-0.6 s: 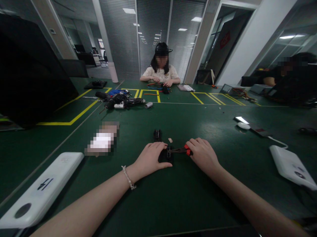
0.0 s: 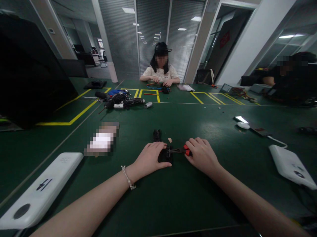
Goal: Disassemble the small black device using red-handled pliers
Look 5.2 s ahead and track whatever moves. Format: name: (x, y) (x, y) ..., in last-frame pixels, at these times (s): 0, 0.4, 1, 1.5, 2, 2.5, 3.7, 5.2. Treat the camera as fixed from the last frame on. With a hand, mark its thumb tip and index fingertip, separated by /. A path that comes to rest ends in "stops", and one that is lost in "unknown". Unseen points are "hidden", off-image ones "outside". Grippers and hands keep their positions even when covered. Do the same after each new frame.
right hand: (187, 152)/(187, 147) (186, 152)/(186, 146) (192, 150)/(188, 146) stops

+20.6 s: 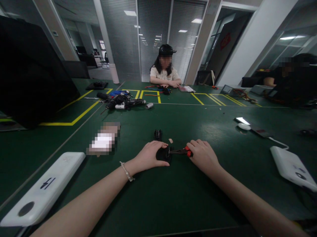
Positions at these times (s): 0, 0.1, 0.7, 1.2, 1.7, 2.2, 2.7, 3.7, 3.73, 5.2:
red-handled pliers: (186, 151) (186, 151) (187, 151) (187, 152) (187, 151) (187, 151) (187, 151) (188, 152) (188, 152) (195, 145)
right hand: (191, 152)/(187, 147) (191, 152)/(188, 148) (194, 151)/(188, 147) (193, 152)/(188, 147) (194, 150)/(189, 147) (193, 152)/(189, 148) (194, 151)/(189, 148) (193, 152)/(188, 148) (193, 152)/(188, 149) (200, 148)/(199, 146)

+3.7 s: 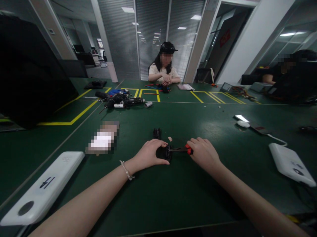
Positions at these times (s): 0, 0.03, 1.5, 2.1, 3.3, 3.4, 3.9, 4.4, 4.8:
red-handled pliers: (187, 149) (187, 149) (194, 143) (187, 148) (183, 151) stops
right hand: (192, 150)/(188, 146) (192, 150)/(188, 147) (199, 146)/(198, 144) (188, 150)/(186, 146) stops

